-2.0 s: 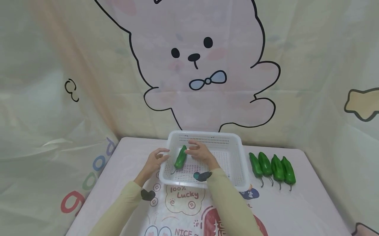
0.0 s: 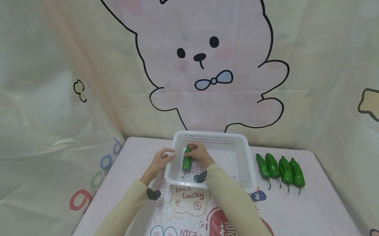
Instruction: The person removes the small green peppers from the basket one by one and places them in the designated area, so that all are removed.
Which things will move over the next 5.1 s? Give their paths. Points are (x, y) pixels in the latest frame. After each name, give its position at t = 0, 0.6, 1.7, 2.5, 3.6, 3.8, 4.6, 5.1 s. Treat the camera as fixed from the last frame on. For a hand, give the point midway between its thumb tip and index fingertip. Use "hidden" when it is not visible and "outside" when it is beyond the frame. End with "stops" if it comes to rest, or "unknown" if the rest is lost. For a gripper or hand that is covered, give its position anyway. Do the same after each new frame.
small green pepper: (187, 160) (188, 160) (187, 152) (195, 143) (221, 140) (225, 142) (252, 153) (272, 162)
right hand: (188, 151) (188, 151) (189, 141) (198, 133) (225, 129) (230, 131) (257, 141) (276, 149)

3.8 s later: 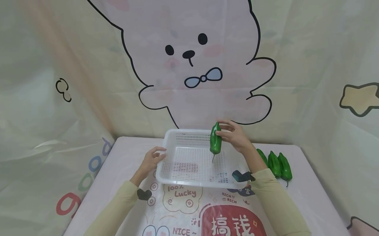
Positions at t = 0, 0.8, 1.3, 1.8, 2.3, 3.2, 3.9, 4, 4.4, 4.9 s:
small green pepper: (216, 140) (241, 149) (261, 157) (284, 164) (293, 166) (298, 167) (297, 169) stops
right hand: (220, 128) (246, 137) (265, 145) (288, 153) (298, 156) (299, 157) (298, 158) stops

